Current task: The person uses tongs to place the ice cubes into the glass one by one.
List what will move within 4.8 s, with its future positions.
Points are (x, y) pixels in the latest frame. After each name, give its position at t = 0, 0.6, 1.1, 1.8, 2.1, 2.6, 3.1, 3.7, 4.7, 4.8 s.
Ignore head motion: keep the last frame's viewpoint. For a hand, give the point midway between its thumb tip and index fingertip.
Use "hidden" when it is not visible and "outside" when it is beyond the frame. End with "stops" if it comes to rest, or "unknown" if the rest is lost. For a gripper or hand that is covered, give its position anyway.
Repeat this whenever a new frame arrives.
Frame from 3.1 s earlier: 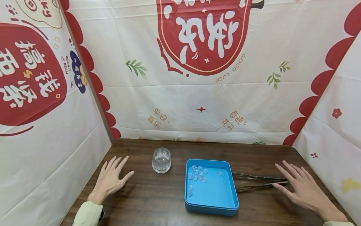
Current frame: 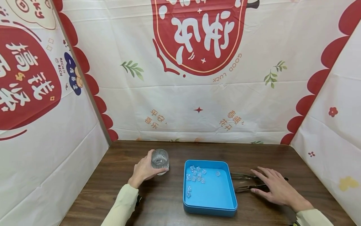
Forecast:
ribbed clear glass: (160, 161) (160, 161) (160, 162) (158, 164) (157, 168) (158, 172) (161, 176) (164, 179) (168, 184) (169, 185)
metal tongs: (259, 181) (259, 181) (259, 181) (258, 182) (260, 180) (262, 177) (265, 175) (257, 171) (237, 173) (235, 173)
left hand: (166, 159) (166, 159) (166, 159) (165, 161) (164, 164) (164, 168) (168, 172) (171, 175) (176, 181) (175, 182)
right hand: (257, 180) (256, 181) (255, 182) (256, 183) (258, 181) (262, 178) (263, 174) (254, 171) (235, 174) (234, 175)

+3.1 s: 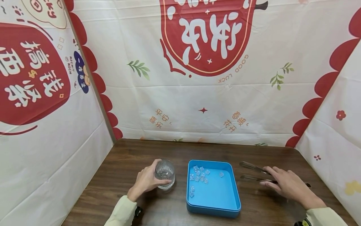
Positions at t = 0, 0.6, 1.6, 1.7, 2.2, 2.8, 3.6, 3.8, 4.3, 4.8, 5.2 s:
ribbed clear glass: (165, 175) (168, 178) (172, 183) stops
metal tongs: (271, 177) (262, 173) (243, 174) (241, 174) (234, 175) (229, 177) (222, 173) (219, 173) (216, 172) stops
left hand: (171, 171) (175, 174) (179, 181) stops
right hand: (268, 176) (258, 173) (239, 175) (238, 176) (231, 178) (227, 180) (220, 176) (218, 175) (215, 174) stops

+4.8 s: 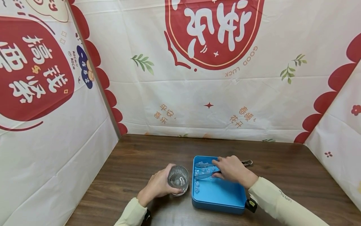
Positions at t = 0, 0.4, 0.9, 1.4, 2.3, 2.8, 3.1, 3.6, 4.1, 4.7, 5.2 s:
metal tongs: (221, 168) (221, 169) (221, 171) (221, 171) (226, 167) (229, 164) (229, 163) (228, 161) (220, 160) (213, 160) (212, 162)
clear ice cube: hidden hidden (197, 174) (197, 173) (199, 166) (200, 163) (200, 161) (197, 160) (189, 160) (182, 162) (180, 163)
right hand: (219, 171) (218, 171) (219, 174) (220, 175) (225, 170) (226, 168) (226, 166) (224, 165) (216, 165) (209, 166) (208, 167)

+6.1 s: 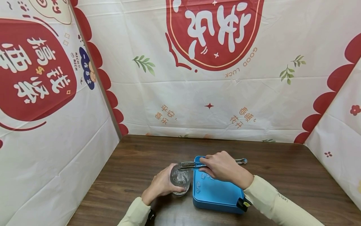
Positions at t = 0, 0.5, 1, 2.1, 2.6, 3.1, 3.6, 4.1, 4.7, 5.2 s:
metal tongs: (212, 163) (215, 164) (224, 163) (230, 168) (228, 171) stops
right hand: (209, 169) (211, 168) (220, 166) (228, 170) (225, 174) stops

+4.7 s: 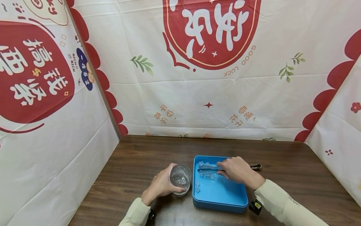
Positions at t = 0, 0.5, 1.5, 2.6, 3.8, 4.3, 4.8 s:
metal tongs: (227, 168) (227, 169) (227, 169) (232, 174) (236, 166) (236, 161) (232, 157)
clear ice cube: hidden hidden hidden (206, 175) (207, 166) (206, 159) (201, 155)
right hand: (225, 172) (225, 172) (225, 173) (228, 177) (231, 170) (230, 165) (226, 160)

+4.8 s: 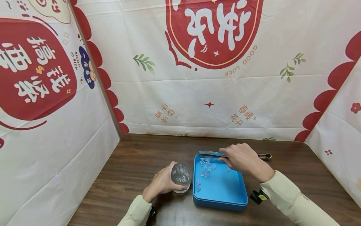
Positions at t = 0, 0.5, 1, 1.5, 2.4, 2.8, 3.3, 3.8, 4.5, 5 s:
metal tongs: (232, 156) (221, 153) (211, 156) (209, 157) (229, 159) (231, 164) (232, 167) stops
clear ice cube: (201, 154) (189, 153) (181, 156) (184, 177) stops
right hand: (227, 159) (215, 157) (206, 160) (204, 161) (224, 164) (227, 168) (230, 171) (227, 172) stops

